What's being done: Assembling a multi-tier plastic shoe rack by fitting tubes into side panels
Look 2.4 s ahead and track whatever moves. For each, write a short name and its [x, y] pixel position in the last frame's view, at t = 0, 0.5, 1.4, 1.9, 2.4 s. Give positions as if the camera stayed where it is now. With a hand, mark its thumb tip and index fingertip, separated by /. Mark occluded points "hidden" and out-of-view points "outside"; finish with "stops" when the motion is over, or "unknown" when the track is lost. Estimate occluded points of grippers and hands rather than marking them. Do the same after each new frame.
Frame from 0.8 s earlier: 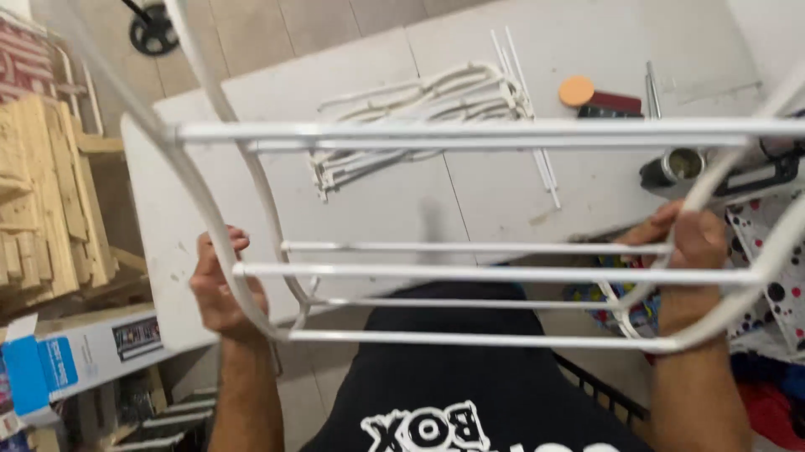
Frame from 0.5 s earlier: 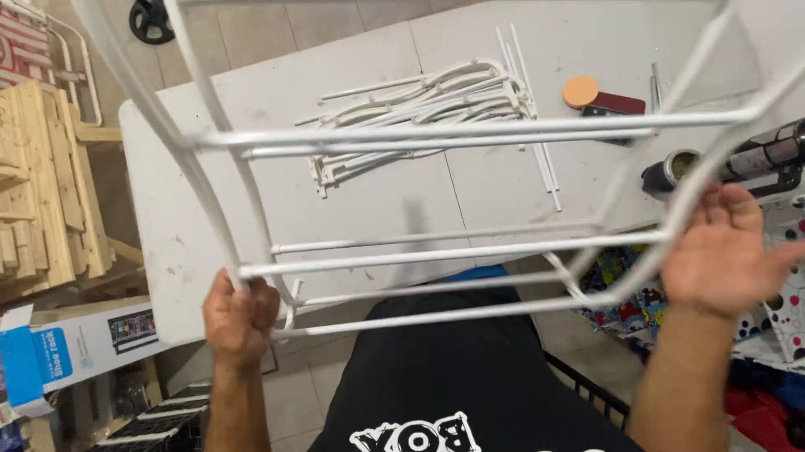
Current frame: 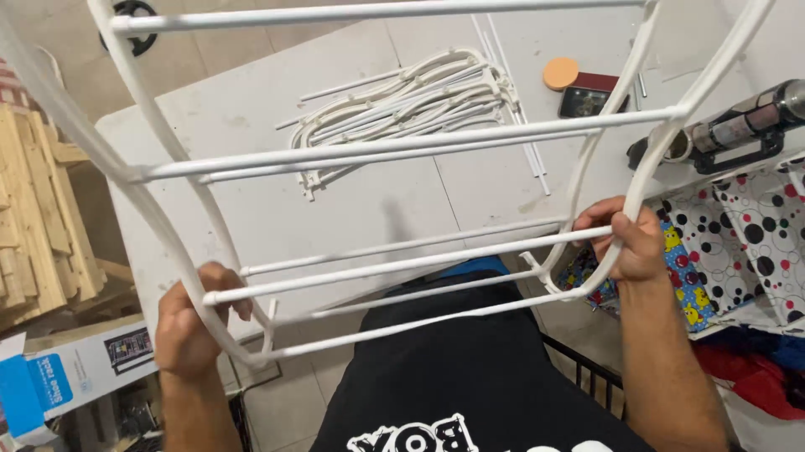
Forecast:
white multi-tier shoe rack frame: [409, 161] [416, 169] [408, 138] [417, 132] [450, 145]
left hand: [200, 304]/[227, 294] [135, 285]/[258, 273] [287, 310]/[293, 314] [205, 287]/[251, 285] [256, 259]/[302, 257]
right hand: [617, 215]/[591, 207] [634, 246]/[628, 240] [566, 270]/[556, 275] [653, 221]/[630, 210] [701, 243]/[685, 241]

